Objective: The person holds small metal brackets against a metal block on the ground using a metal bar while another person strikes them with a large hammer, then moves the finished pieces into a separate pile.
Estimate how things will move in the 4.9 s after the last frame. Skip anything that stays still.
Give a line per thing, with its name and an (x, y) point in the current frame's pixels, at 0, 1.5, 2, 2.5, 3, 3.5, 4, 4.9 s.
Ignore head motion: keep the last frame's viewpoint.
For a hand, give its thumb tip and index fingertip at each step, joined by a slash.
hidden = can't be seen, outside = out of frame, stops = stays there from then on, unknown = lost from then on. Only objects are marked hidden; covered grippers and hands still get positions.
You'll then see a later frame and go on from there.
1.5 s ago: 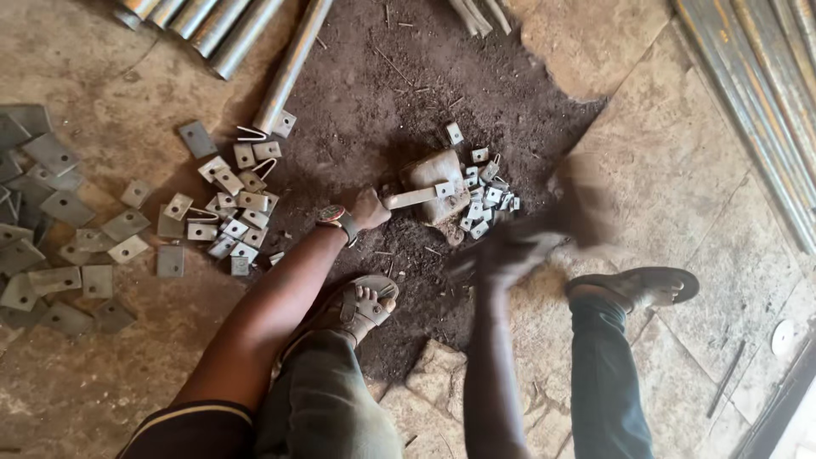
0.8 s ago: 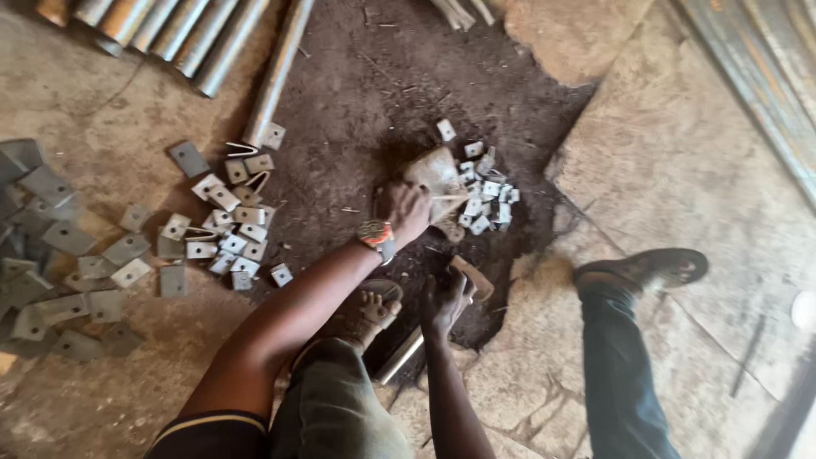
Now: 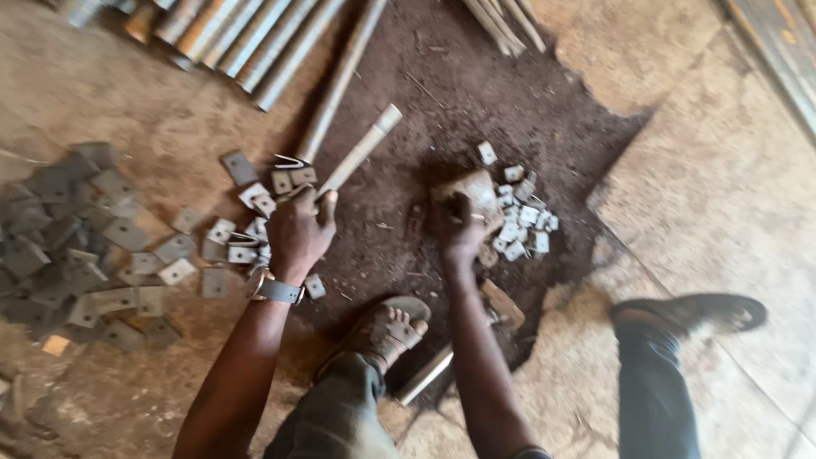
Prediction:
sledge hammer with steel handle: (469, 335) (531, 325) (523, 267) (566, 271) (480, 363) (482, 348) stops
flat metal bar: (357, 153) (452, 223) (454, 225) (453, 227) (491, 231) (439, 159) (338, 118) (447, 223)
small bent metal bracket: (456, 199) (486, 219) (486, 221) (486, 222) hidden hidden hidden hidden
small bent metal bracket: hidden hidden hidden hidden hidden hidden (373, 187) (486, 221)
left hand: (333, 194)/(319, 210) (420, 226)/(415, 231) (421, 238)/(411, 240) (425, 237)/(409, 241) (466, 246)/(461, 236) (403, 202)/(391, 208) (317, 173)/(308, 182) (430, 221)/(407, 233)
right hand: (443, 193)/(449, 185) (507, 325)/(510, 320) (515, 258)/(528, 256) (535, 251)/(540, 253) (469, 329)/(506, 325) (383, 251)/(391, 240) (368, 189)/(372, 182) (484, 217)/(475, 206)

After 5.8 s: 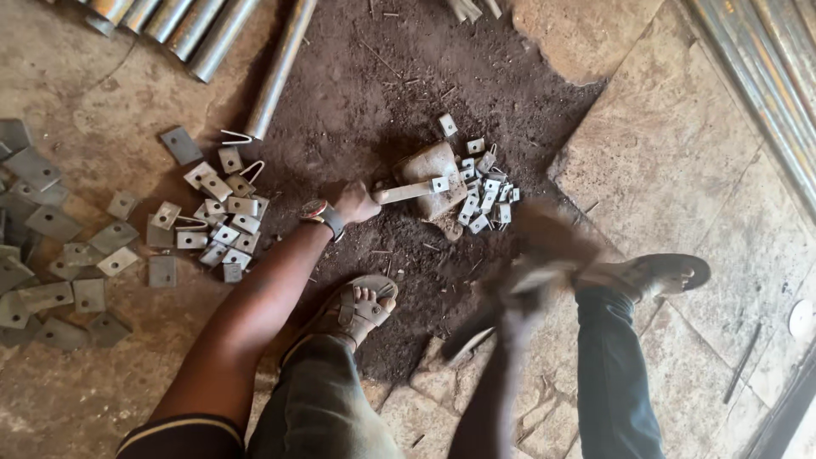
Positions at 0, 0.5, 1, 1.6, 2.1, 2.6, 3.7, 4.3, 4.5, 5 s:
sledge hammer with steel handle: (529, 274) (468, 221) (453, 227) (433, 330) (424, 315) (424, 315) (451, 310) (493, 224) (503, 211) (459, 247)
flat metal bar: (405, 193) (408, 195) (407, 195) (448, 200) (289, 51) (378, 188) (403, 189) stops
small bent metal bracket: hidden hidden hidden hidden (290, 158) (450, 192) (438, 183) stops
left hand: (378, 194)/(371, 198) (379, 202)/(377, 197) (378, 211)/(365, 215) (431, 197)/(421, 193) (262, 118)/(255, 143) (350, 198)/(335, 217) (371, 197)/(355, 206) stops
right hand: (514, 290)/(518, 269) (447, 225)/(475, 210) (464, 226)/(477, 215) (425, 284)/(447, 273) (246, 172)/(254, 145) (438, 189)/(447, 180) (453, 290)/(452, 287) (487, 208)/(499, 210) (483, 222)/(497, 219) (439, 255)/(462, 244)

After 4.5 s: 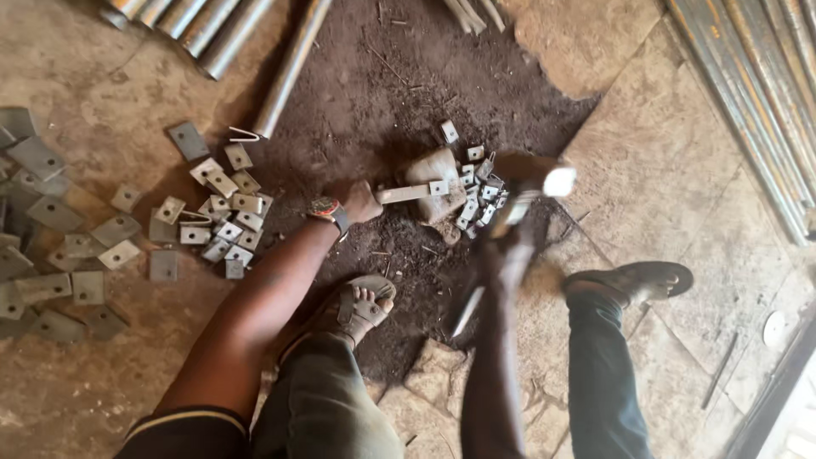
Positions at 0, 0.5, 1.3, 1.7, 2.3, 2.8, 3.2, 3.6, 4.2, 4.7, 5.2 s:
sledge hammer with steel handle: (510, 219) (463, 251) (430, 319) (430, 319) (430, 319) (430, 319) (432, 322) (541, 274) (492, 223) (456, 230) (431, 318)
flat metal bar: (405, 194) (405, 193) (355, 83) (309, 69) (385, 191) (400, 190) (403, 191) (404, 193) (407, 192) (403, 194) (453, 195)
small bent metal bracket: hidden hidden hidden (310, 212) (443, 191) (436, 188) (438, 188) (438, 189) (438, 188) (434, 188) hidden
left hand: (374, 198)/(362, 200) (376, 201)/(363, 205) (318, 131)/(310, 154) (268, 117)/(260, 142) (355, 197)/(339, 210) (386, 189)/(362, 198) (375, 199)/(360, 204) (372, 200)/(356, 209) (379, 200)/(368, 199) (376, 204)/(364, 206) (431, 194)/(435, 179)
right hand: (484, 227)/(497, 224) (439, 257)/(461, 248) (311, 231)/(320, 216) (308, 212)/(303, 203) (441, 189)/(447, 172) (439, 184)/(438, 171) (425, 307)/(446, 320) (510, 281)/(530, 266) (467, 238)/(486, 232) (444, 238)/(464, 235) (416, 285)/(441, 277)

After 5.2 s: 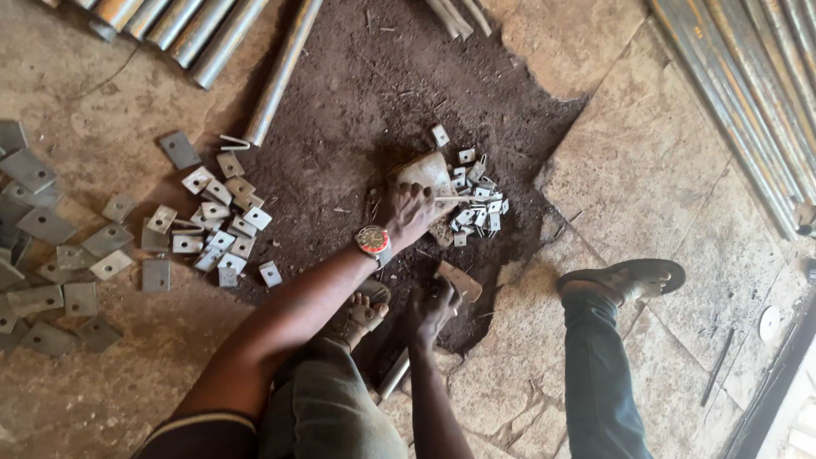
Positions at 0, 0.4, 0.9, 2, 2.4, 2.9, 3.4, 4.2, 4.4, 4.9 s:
sledge hammer with steel handle: (427, 321) (430, 317) (430, 317) (430, 317) (440, 317) (667, 268) (537, 231) (430, 335) stops
flat metal bar: (446, 199) (335, 83) (350, 134) (400, 196) (399, 198) (400, 197) (399, 195) (445, 206) (441, 200) (280, 82)
small bent metal bracket: hidden (329, 231) (381, 219) (436, 194) (434, 194) (436, 193) (434, 194) hidden hidden hidden
left hand: (425, 199)/(428, 184) (303, 135)/(296, 148) (314, 164)/(299, 177) (370, 200)/(350, 205) (369, 205)/(350, 207) (365, 207)/(349, 210) (373, 204)/(360, 200) (409, 216)/(406, 201) (417, 196)/(408, 187) (249, 134)/(237, 152)
right hand: (413, 289)/(438, 280) (293, 234)/(295, 223) (368, 214)/(361, 208) (448, 257)/(466, 256) (431, 302)/(428, 296) (693, 271)/(722, 264) (505, 234)/(510, 236) (416, 306)/(447, 299) (400, 282)/(419, 268) (243, 213)/(255, 204)

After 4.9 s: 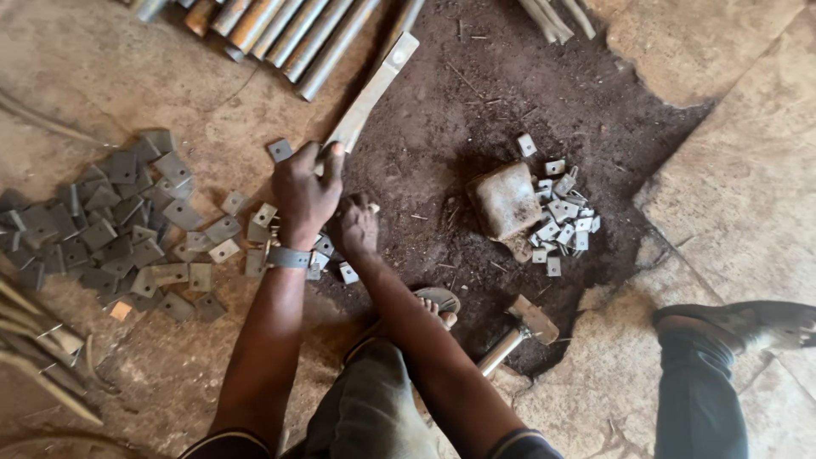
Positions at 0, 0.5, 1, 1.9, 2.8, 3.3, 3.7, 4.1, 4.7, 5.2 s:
sledge hammer with steel handle: (501, 351) (501, 351) (501, 351) (499, 356) (541, 261) (615, 272) (509, 341) (506, 356) stops
flat metal bar: (370, 96) (454, 192) (468, 212) (476, 207) (478, 208) (477, 208) (498, 205) (511, 198) (310, 88) (446, 188)
small bent metal bracket: (370, 208) (519, 213) (516, 212) (512, 205) (513, 205) (512, 204) (531, 204) hidden hidden hidden
small bent metal bracket: hidden hidden hidden hidden hidden hidden hidden hidden (369, 196) (531, 208)
left hand: (339, 145)/(328, 161) (415, 209)/(398, 222) (445, 209)/(422, 223) (446, 211)/(434, 220) (447, 212)/(432, 219) (444, 216)/(432, 222) (457, 213)/(448, 214) (476, 207)/(473, 202) (305, 152)/(311, 163) (410, 214)/(406, 222)
right hand: (329, 216)/(340, 208) (516, 210)/(520, 203) (509, 203)/(509, 195) (506, 321)/(534, 333) (529, 245)/(546, 234) (583, 228)/(617, 236) (498, 310)/(537, 316) (475, 293)/(493, 286) (333, 183)/(334, 175) (520, 205)/(530, 202)

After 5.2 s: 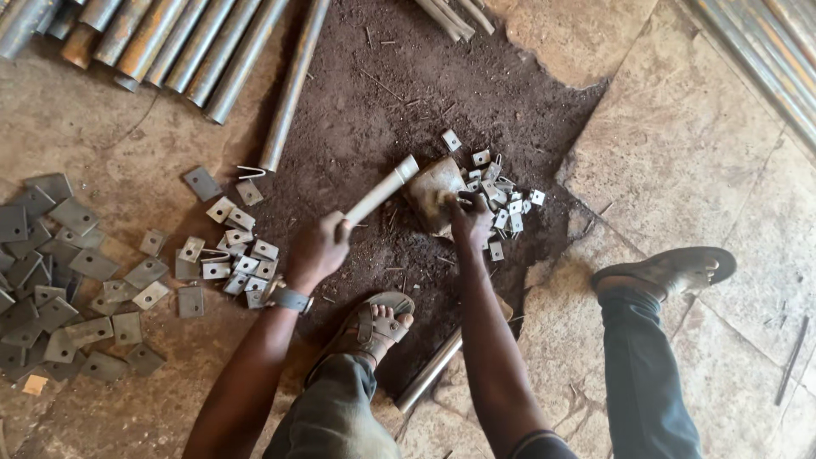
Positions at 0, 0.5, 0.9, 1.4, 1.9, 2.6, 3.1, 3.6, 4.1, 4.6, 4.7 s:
sledge hammer with steel handle: (449, 351) (449, 351) (449, 351) (479, 323) (523, 245) (481, 253) (454, 335) stops
flat metal bar: (379, 194) (408, 212) (413, 209) (417, 211) (421, 210) (419, 212) (448, 200) (381, 158) (378, 168) (376, 178) (383, 190)
small bent metal bracket: (464, 200) (446, 202) (445, 200) (449, 198) (450, 199) (448, 200) hidden hidden hidden hidden hidden
small bent metal bracket: hidden hidden hidden hidden hidden hidden hidden hidden hidden (443, 249) (453, 215)
left hand: (348, 224)/(346, 233) (382, 218)/(367, 233) (382, 217)/(366, 230) (387, 225)/(373, 229) (387, 231)/(380, 235) (391, 227)/(384, 231) (431, 218)/(413, 221) (362, 178)/(346, 189) (340, 190)/(329, 190) (337, 215)/(333, 201) (346, 217)/(334, 229)
right hand: (453, 199)/(462, 195) (438, 200)/(435, 192) (473, 278)/(505, 281) (472, 310)/(482, 297) (506, 220)/(529, 210) (458, 262)/(488, 248) (440, 309)/(453, 305) (358, 274)/(368, 258) (342, 275)/(346, 262) (419, 252)/(418, 240) (442, 227)/(440, 216)

